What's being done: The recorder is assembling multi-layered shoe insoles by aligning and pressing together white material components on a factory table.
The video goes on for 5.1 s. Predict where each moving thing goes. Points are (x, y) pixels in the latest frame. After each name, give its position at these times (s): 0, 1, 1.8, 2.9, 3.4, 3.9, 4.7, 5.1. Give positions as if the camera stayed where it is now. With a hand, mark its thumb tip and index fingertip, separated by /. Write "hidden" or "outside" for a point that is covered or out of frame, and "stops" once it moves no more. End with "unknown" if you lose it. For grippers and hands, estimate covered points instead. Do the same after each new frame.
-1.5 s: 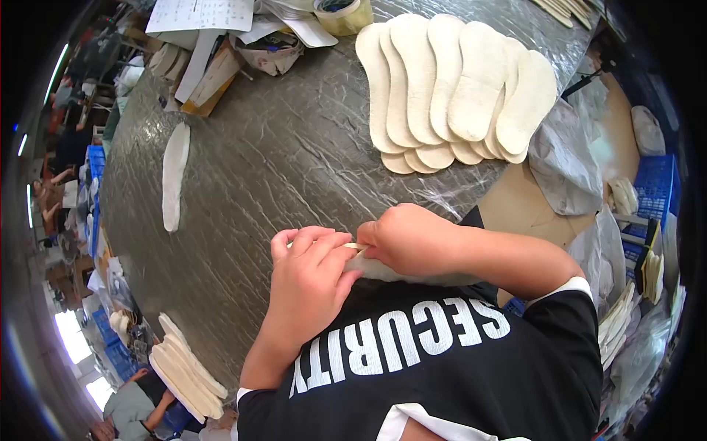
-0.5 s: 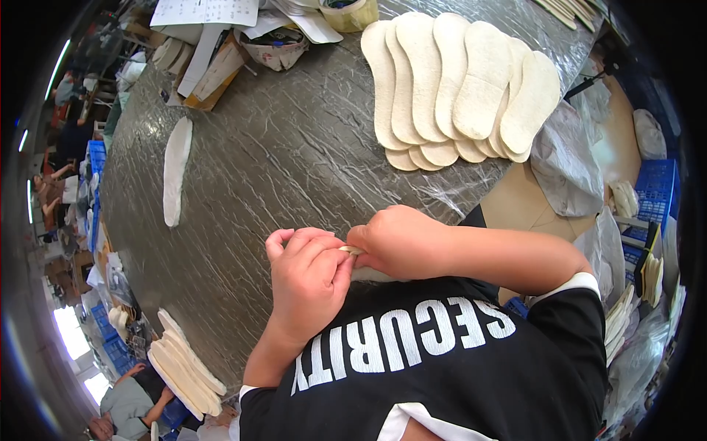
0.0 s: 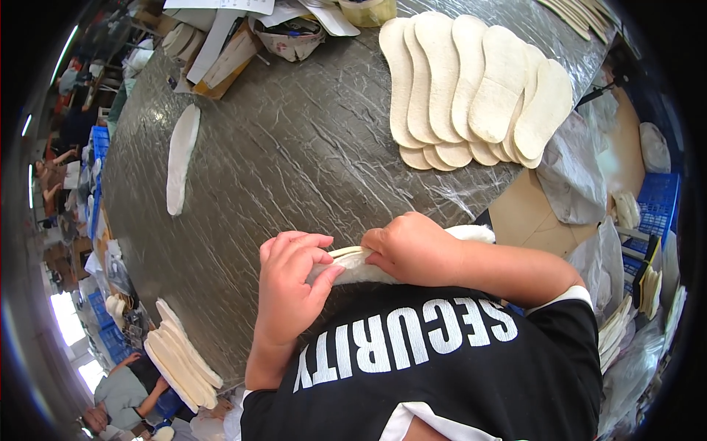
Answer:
white fleece-lined layered insole: (387, 262) (391, 258) (390, 259) (389, 268) (391, 272) (426, 277) (406, 253) (396, 243)
left hand: (337, 272)/(325, 263) (321, 261)/(306, 254) (325, 256)/(318, 254) (334, 257)/(326, 258) (325, 280)/(325, 269) (377, 277)/(370, 250) (325, 221)/(327, 216) (333, 238)/(326, 218)
right hand: (370, 263)/(373, 252) (366, 259)/(368, 251) (372, 255)/(383, 253) (371, 267)/(371, 257) (392, 258)/(390, 250) (404, 233)/(399, 252) (456, 264)/(418, 240) (453, 255)/(430, 233)

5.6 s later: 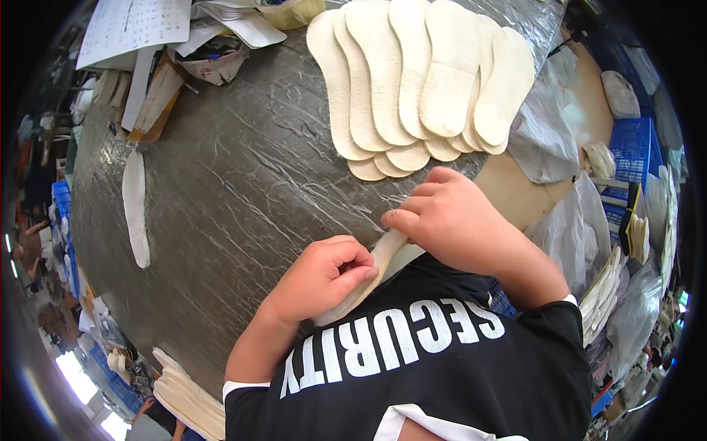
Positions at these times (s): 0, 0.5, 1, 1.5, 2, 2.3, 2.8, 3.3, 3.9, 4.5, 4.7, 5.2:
left hand: (369, 274)/(365, 271) (373, 261)/(374, 261) (366, 273)/(362, 262) (367, 268)/(362, 265) (367, 268)/(363, 264) (366, 269)/(363, 266) (349, 273)/(350, 271) (348, 285)/(346, 276) (346, 278)/(344, 273) (345, 277)/(344, 274) (323, 267)/(321, 256) (350, 288)/(341, 266)
right hand: (416, 242)/(396, 225) (402, 274)/(396, 269) (403, 276)/(400, 267) (395, 272)/(394, 262) (392, 267)/(391, 246) (389, 266)/(386, 243) (387, 275)/(379, 263) (388, 279)/(381, 275) (377, 274)/(376, 264) (377, 269)/(372, 254) stops

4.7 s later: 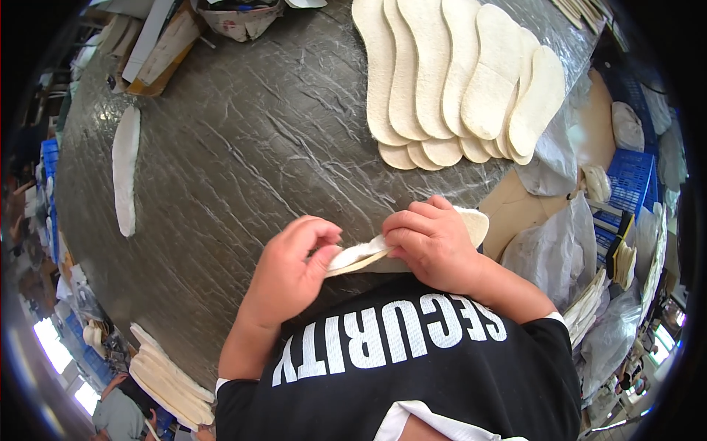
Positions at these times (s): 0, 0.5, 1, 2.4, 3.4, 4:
left hand: (336, 255)/(335, 242) (361, 279)/(354, 255) (360, 267)/(356, 246) (326, 238)/(338, 248) (325, 248)/(320, 252) (330, 271)/(323, 258)
right hand: (393, 258)/(390, 247) (391, 260)/(389, 248) (381, 260)/(381, 247) (345, 265)/(339, 251) (350, 275)/(348, 260) (344, 258)/(347, 242)

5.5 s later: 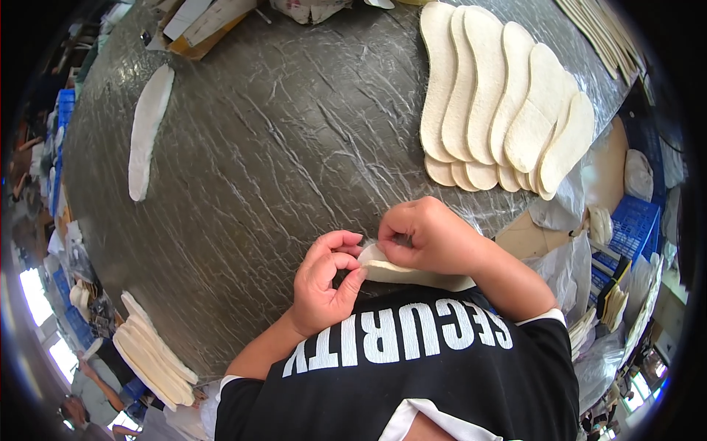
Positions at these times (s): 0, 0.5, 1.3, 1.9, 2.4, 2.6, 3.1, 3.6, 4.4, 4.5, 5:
white fleece-lined layered insole: (420, 273) (420, 276) (419, 274) (418, 278) (419, 279) (417, 280) (419, 275) (480, 255) (407, 253) (404, 252) (390, 240)
left hand: (365, 270)/(356, 266) (363, 274)/(355, 275) (363, 279)/(347, 265) (375, 288)/(364, 279) (368, 275)/(356, 274) (372, 283)/(360, 272) (367, 270)/(364, 262) (369, 224)/(358, 173) (284, 208)/(284, 184) (276, 211)/(274, 187) (250, 209)/(247, 190)
right hand: (387, 246)/(389, 244) (387, 253)/(388, 250) (400, 290)/(402, 260) (390, 293)/(392, 271) (381, 286)/(391, 271) (379, 283)/(396, 271) (381, 283)/(390, 262) (462, 283)/(407, 195) (471, 308)/(447, 247) (472, 299)/(451, 245) (451, 301)/(461, 246)

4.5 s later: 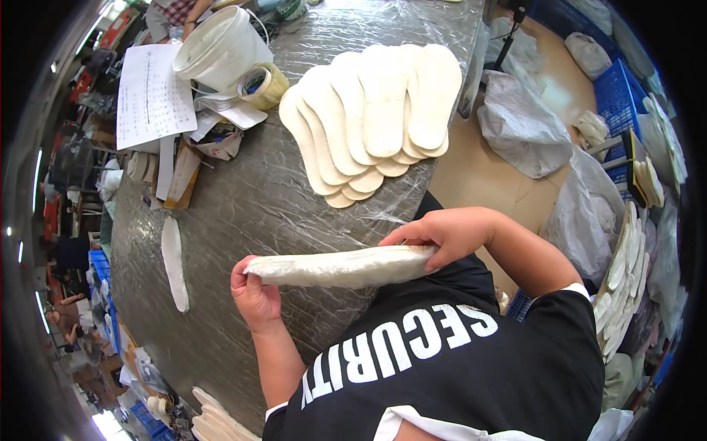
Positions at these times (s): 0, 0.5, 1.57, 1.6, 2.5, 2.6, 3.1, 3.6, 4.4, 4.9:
white fleece-lined layered insole: (342, 267) (335, 265) (366, 258) (367, 256) (360, 266) (359, 268) (359, 272) (355, 278) stops
left hand: (253, 277)/(247, 263) (247, 286)/(242, 275) (323, 254)/(324, 245) (327, 255)/(329, 247) (318, 247)/(314, 251) (318, 249)/(315, 252) (326, 257)/(323, 257) (333, 267)/(328, 264) (337, 281)/(335, 280) (336, 280)/(334, 279)
right hand: (430, 275)/(378, 243) (394, 283)/(375, 238) (316, 225)/(326, 228) (320, 222)/(328, 225) (347, 228)/(344, 229) (350, 236)/(347, 227) (356, 265)/(366, 248) (363, 267)/(372, 259) (369, 276)/(379, 270) (367, 273)/(379, 266)

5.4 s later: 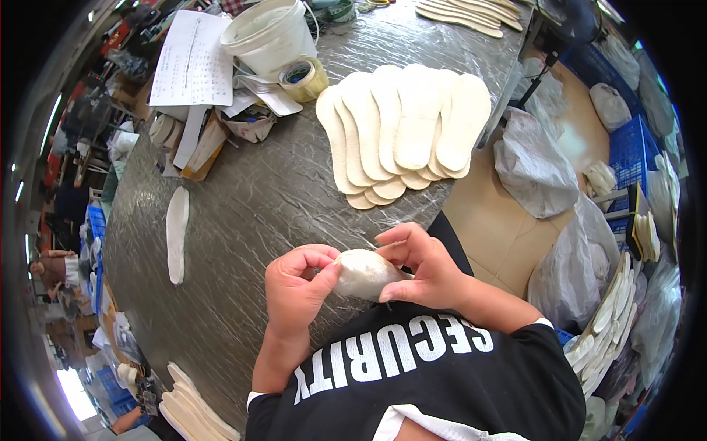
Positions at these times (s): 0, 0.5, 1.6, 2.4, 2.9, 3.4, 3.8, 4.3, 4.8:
white fleece-lined layered insole: (367, 276) (374, 272) (421, 241) (395, 259) (382, 289) (386, 294) (388, 289) (390, 287) (393, 284)
left hand: (339, 268)/(334, 267) (346, 266)/(342, 264) (369, 225)/(366, 212) (339, 271)/(328, 264) (357, 309)/(354, 293) (354, 305)/(354, 303) (337, 315)/(338, 316) (339, 313)/(340, 318) (343, 318)/(341, 319)
right hand: (377, 288)/(381, 244) (375, 262)/(374, 250) (380, 208)/(370, 212) (358, 270)/(355, 249) (365, 302)/(360, 286) (367, 305)/(364, 292) (367, 314)/(357, 296) (364, 318)/(352, 307) (363, 322)/(355, 316)

